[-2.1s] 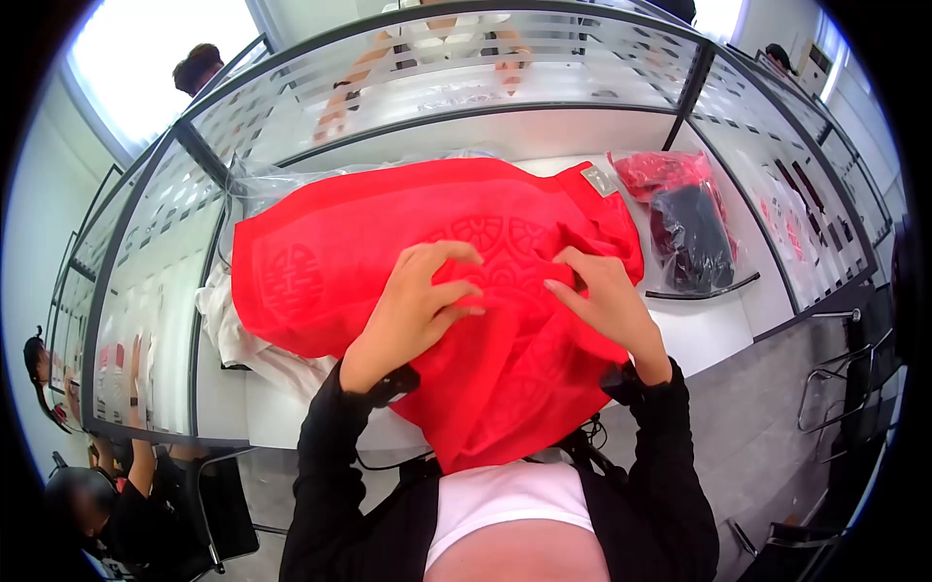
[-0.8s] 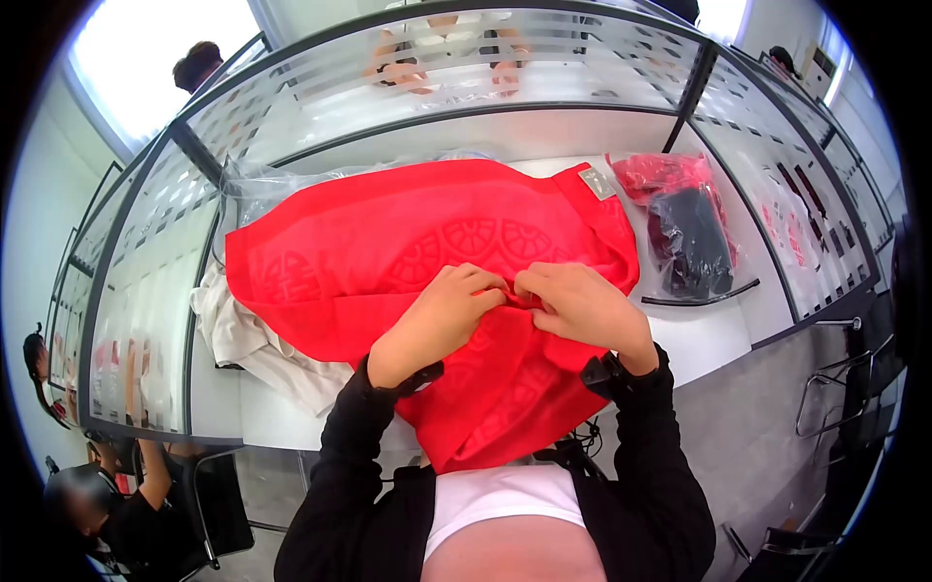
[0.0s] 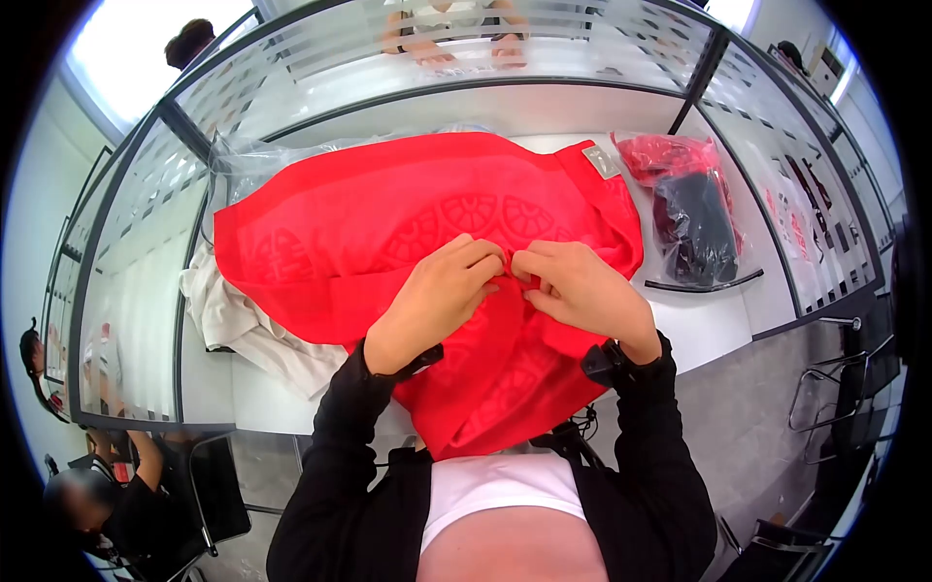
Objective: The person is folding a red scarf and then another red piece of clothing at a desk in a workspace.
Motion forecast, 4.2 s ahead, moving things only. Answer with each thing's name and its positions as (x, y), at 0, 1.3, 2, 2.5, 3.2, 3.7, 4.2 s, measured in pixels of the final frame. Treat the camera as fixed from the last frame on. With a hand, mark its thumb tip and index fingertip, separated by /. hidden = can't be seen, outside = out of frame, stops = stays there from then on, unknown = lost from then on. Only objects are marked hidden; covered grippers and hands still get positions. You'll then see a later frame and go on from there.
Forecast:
red patterned scarf: (440, 255) (439, 255) (440, 256) (433, 259) (413, 257) (431, 254) (430, 260)
left hand: (488, 288)/(494, 272) (503, 303)/(502, 281) (510, 300)/(506, 267) (465, 297)/(483, 283) (485, 301)/(492, 288) (420, 243)/(419, 228) (361, 224)/(344, 218)
right hand: (535, 295)/(529, 279) (528, 285)/(535, 269) (530, 283)/(540, 267) (531, 283)/(543, 271) (521, 313)/(524, 293) (585, 316)/(573, 277) (563, 365)/(580, 359)

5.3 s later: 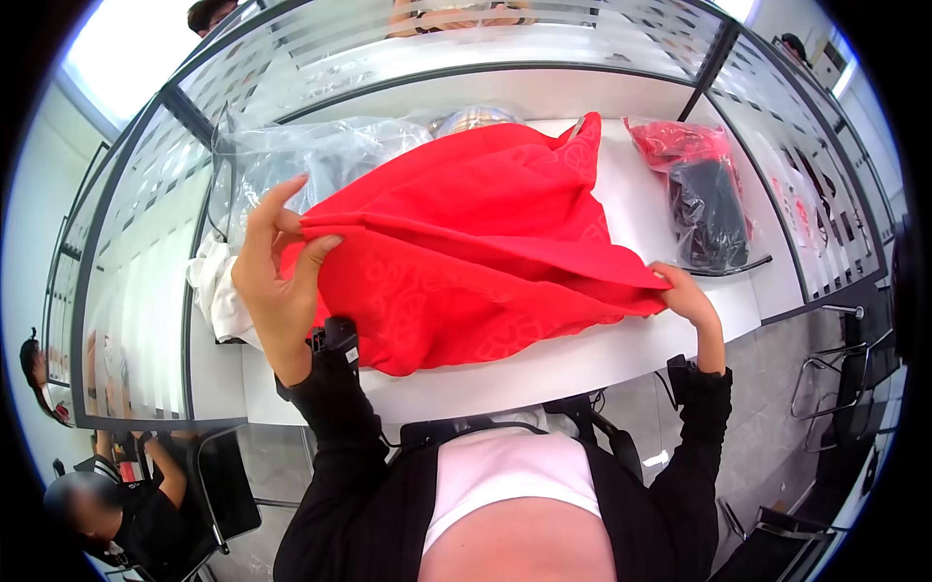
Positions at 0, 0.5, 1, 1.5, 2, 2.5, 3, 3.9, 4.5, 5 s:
red patterned scarf: (481, 255) (491, 319) (508, 349) (529, 384) (540, 362) (528, 333) (522, 320) (559, 467) (572, 162) (549, 251)
left hand: (327, 234)/(306, 216) (262, 363)/(239, 335) unknown
right hand: (657, 284)/(646, 272) (712, 303)/(697, 268) unknown

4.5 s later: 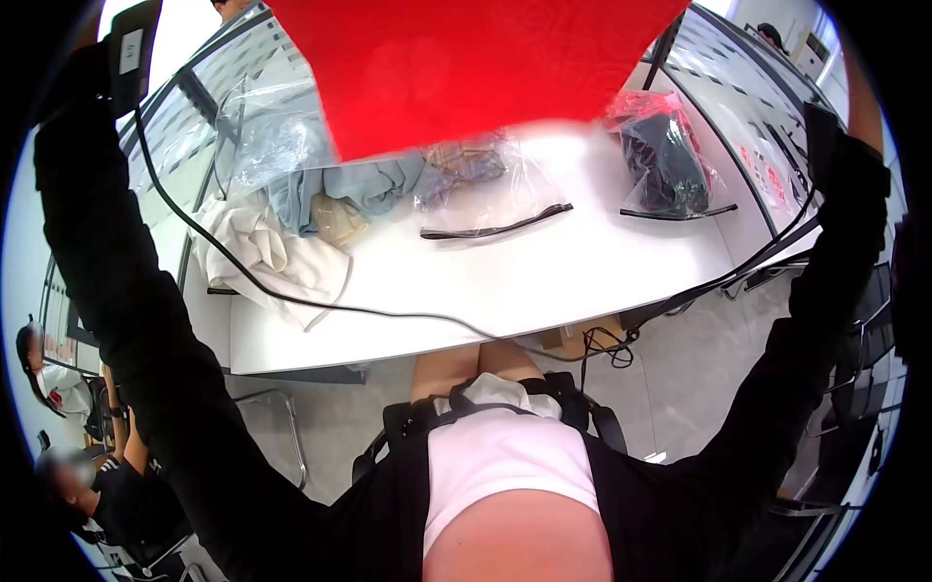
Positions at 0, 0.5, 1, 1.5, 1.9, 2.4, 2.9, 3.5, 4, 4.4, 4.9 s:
red patterned scarf: (473, 65) (468, 131) (471, 107) (471, 185) (479, 198) (480, 207) (476, 207) (482, 216) (478, 241) (478, 246) (362, 260)

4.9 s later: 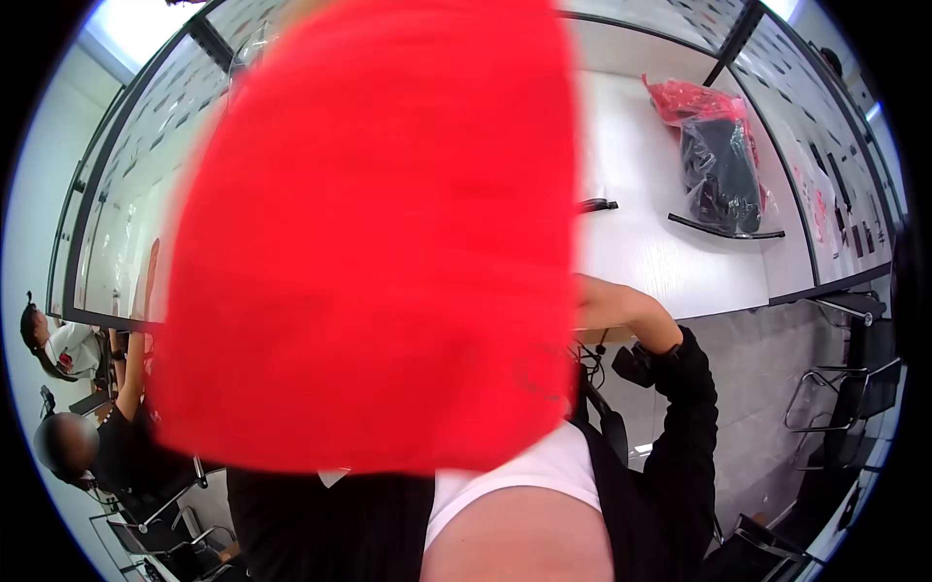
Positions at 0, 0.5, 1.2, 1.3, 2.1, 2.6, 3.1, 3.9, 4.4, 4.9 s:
red patterned scarf: (379, 255) (511, 257) (478, 280) (479, 280) (512, 200) (523, 177) (524, 184) stops
left hand: (525, 3)/(553, 42) (481, 194)/(493, 193) (430, 306)/(421, 280) (430, 303)/(412, 268) (434, 191)/(435, 150) (452, 165)/(450, 157) (443, 167)/(444, 167) stops
right hand: (548, 316)/(521, 282) (636, 290)/(626, 276) (548, 282)/(556, 257) (544, 282)/(551, 256) (570, 201)/(563, 169) (569, 168)/(565, 170) stops

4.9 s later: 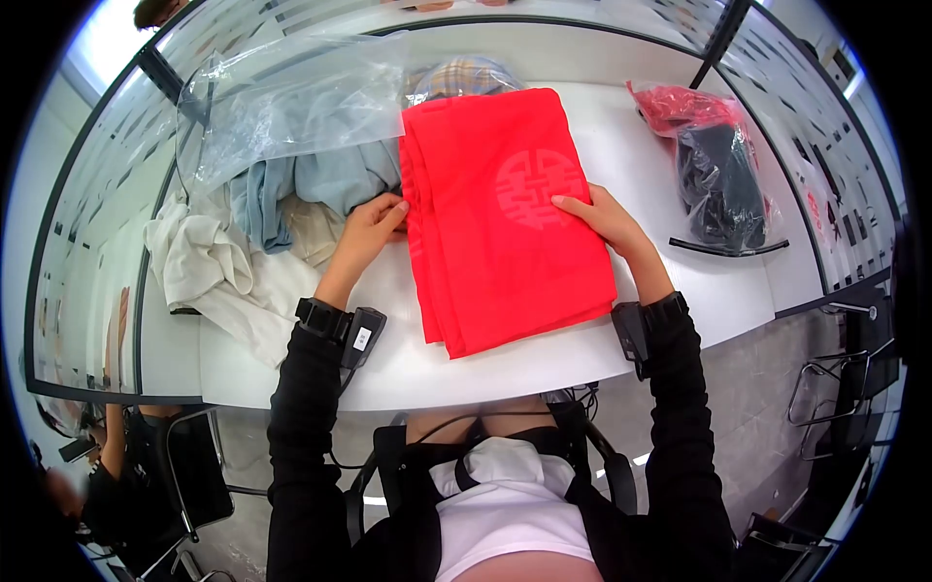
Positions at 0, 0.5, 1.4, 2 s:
red patterned scarf: (504, 221) (503, 220) (518, 251) hidden
left hand: (403, 203)/(411, 209) (404, 199)/(417, 206) (463, 214)/(473, 199) (141, 154)/(138, 152)

